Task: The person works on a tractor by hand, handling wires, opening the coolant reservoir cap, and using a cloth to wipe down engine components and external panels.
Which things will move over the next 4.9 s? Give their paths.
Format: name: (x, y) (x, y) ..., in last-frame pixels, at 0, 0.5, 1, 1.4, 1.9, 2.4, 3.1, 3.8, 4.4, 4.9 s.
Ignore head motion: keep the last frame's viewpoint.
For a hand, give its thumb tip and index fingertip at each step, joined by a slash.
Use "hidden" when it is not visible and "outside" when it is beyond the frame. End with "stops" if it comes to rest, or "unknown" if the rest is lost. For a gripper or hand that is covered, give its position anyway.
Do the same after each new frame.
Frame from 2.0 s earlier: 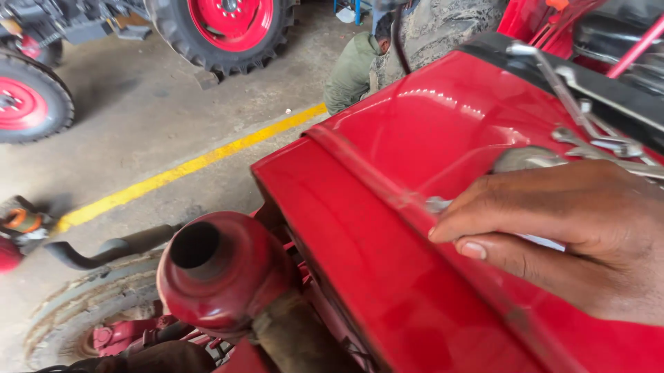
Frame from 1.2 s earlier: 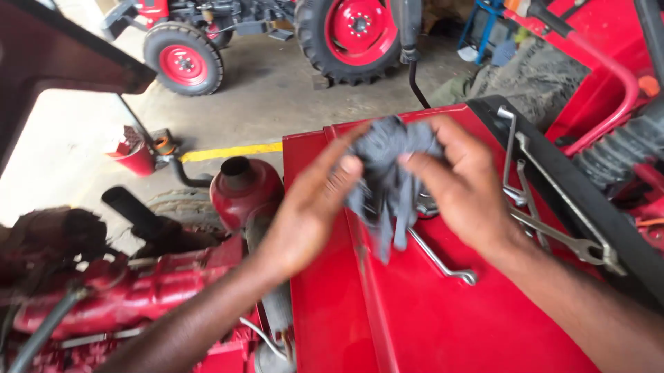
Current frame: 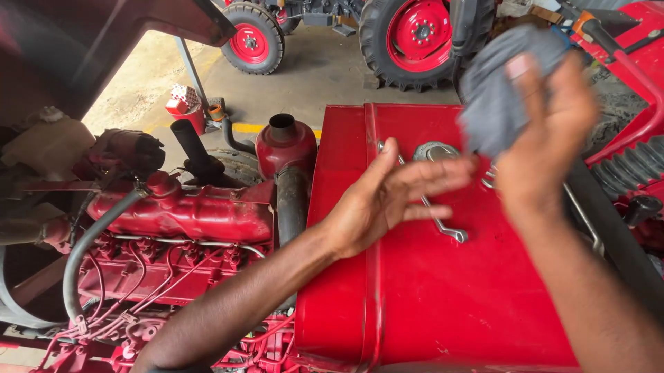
gray cloth rag: (505, 91) (421, 109) (413, 116) (387, 151) (452, 98) (384, 171) (401, 141) (413, 147) (352, 211) (444, 200)
left hand: (388, 140)/(463, 159) (420, 166)/(427, 122) (394, 139)/(426, 123) (356, 117)/(410, 110) (365, 128)/(431, 128) (360, 141)/(432, 164) (376, 166)/(369, 136) (334, 125)/(357, 130) (409, 149)/(425, 118) (428, 175)/(435, 135)
right hand: (515, 60)/(505, 80) (428, 117)/(446, 120) (416, 116)/(432, 111) (377, 153)/(392, 141) (456, 87)/(470, 81) (385, 159)/(391, 156) (434, 113)/(407, 114) (492, 76)/(458, 75) (505, 93)/(421, 69) (355, 199)/(360, 128)

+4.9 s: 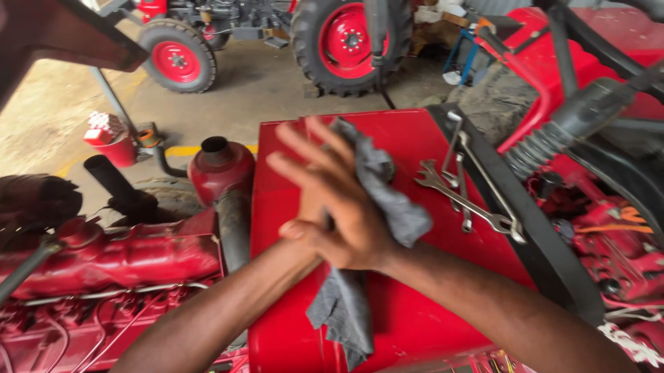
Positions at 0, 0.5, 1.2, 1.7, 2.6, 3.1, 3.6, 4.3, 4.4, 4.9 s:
gray cloth rag: (376, 212) (306, 184) (310, 191) (92, 209) (152, 235) (194, 177) (183, 170) (163, 184) (162, 194) (174, 193)
left hand: (358, 189)/(360, 149) (338, 147)/(342, 126) (292, 149)/(310, 147) (52, 187)/(65, 178) (145, 207)/(156, 206) (185, 183)/(193, 166) (179, 196)/(196, 174) (170, 194)/(163, 171) (167, 186)/(166, 169) (179, 207)/(176, 190)
right hand: (287, 227)/(281, 155) (321, 178)/(313, 147) (300, 222)/(285, 196) (278, 227)/(266, 222) (180, 212)/(167, 198) (192, 212)/(183, 201) (172, 157)/(169, 143) (146, 189)/(139, 128) (150, 203)/(127, 134) (159, 175)/(144, 153)

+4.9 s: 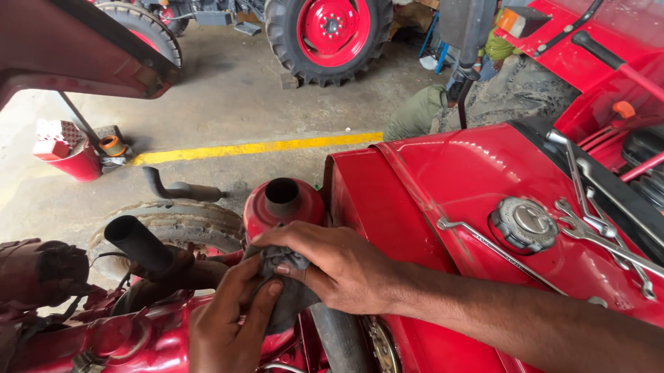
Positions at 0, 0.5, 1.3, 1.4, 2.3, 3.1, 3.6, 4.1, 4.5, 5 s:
gray cloth rag: (280, 282) (286, 255) (286, 275) (295, 280) (278, 287) (246, 280) (225, 300) (264, 318) outside outside
left hand: (272, 290)/(258, 263) outside (310, 281)/(277, 212) (322, 290)/(296, 226) (146, 258)/(194, 230) (239, 257)/(267, 260) (221, 293)/(222, 271) (222, 320)/(219, 293) outside outside
right hand: (280, 274)/(257, 245) (284, 256)/(276, 228) (289, 289)/(270, 223) (287, 297)/(274, 247) (274, 298)/(264, 260) (282, 292)/(254, 248) (291, 249)/(275, 244) (281, 288)/(259, 278) (272, 333)/(266, 338) outside

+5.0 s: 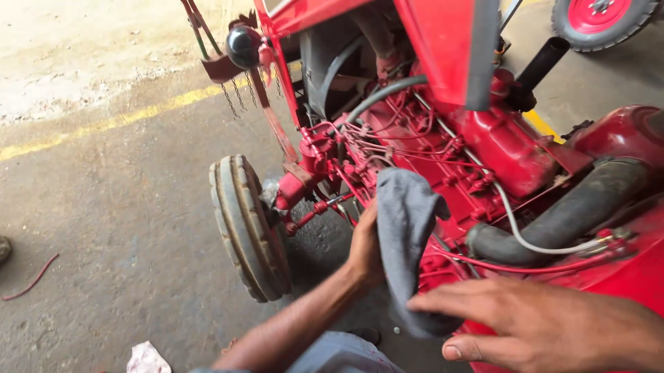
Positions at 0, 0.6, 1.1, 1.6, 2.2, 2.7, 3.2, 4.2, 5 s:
gray cloth rag: (408, 238) (222, 280) (185, 237) (141, 206) (141, 143) (247, 175) (291, 149) (309, 117) (312, 121)
gray corrugated wire loom: hidden hidden hidden (302, 119) (302, 119) (302, 119) (314, 134) (313, 125) (313, 131)
left hand: (380, 195)/(403, 191) (230, 275)/(238, 267) (200, 240)/(214, 241) (141, 212)/(158, 211) (139, 129)/(153, 129) (243, 137)/(255, 129) (305, 131)/(312, 128) (304, 124)/(314, 122) (301, 125)/(312, 129)
right hand: (454, 342)/(423, 299) (245, 292)/(235, 278) (105, 264)/(136, 254) (103, 209)/(115, 202) (134, 153)/(136, 151) (252, 182)/(255, 177) (301, 149)/(306, 146) (328, 142)/(336, 135) (329, 146)/(337, 137)

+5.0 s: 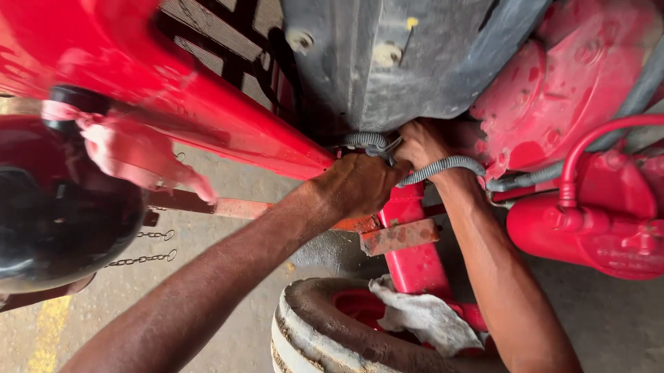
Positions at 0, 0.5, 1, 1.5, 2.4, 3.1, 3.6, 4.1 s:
gray cloth rag: (378, 153) (377, 156) (342, 243) (255, 154) stops
gray corrugated wire loom: (427, 170) (430, 181) (441, 179) stops
left hand: (371, 182)/(400, 164) (382, 181)/(394, 166) (362, 228)/(355, 200) (343, 141)/(335, 130) (339, 136)/(330, 134) (337, 136)/(323, 137) (345, 137)/(329, 128) (348, 142)/(329, 132)
right hand: (400, 149)/(392, 122) (393, 149)/(396, 128) (425, 201)/(416, 193) (391, 129)/(381, 127) stops

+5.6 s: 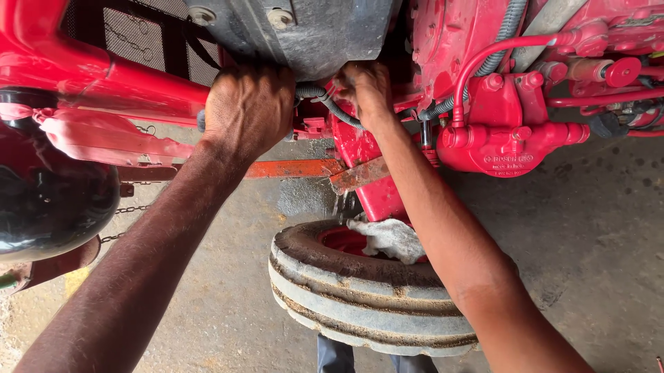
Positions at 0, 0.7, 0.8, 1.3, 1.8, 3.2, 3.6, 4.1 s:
gray cloth rag: (202, 120) (206, 118) (206, 118) (208, 118) (209, 116) outside outside hidden
small white drain plug: hidden hidden hidden (376, 184) (378, 187) (416, 214) stops
left hand: (276, 90)/(265, 94) (280, 90)/(269, 90) (282, 90)/(271, 89) (283, 89)/(270, 90) (284, 88)/(271, 87) outside outside unknown
right hand: (346, 68)/(344, 69) (353, 73)/(353, 77) (358, 106)/(358, 118) (386, 193)/(377, 185) (380, 189)/(379, 178) outside outside unknown

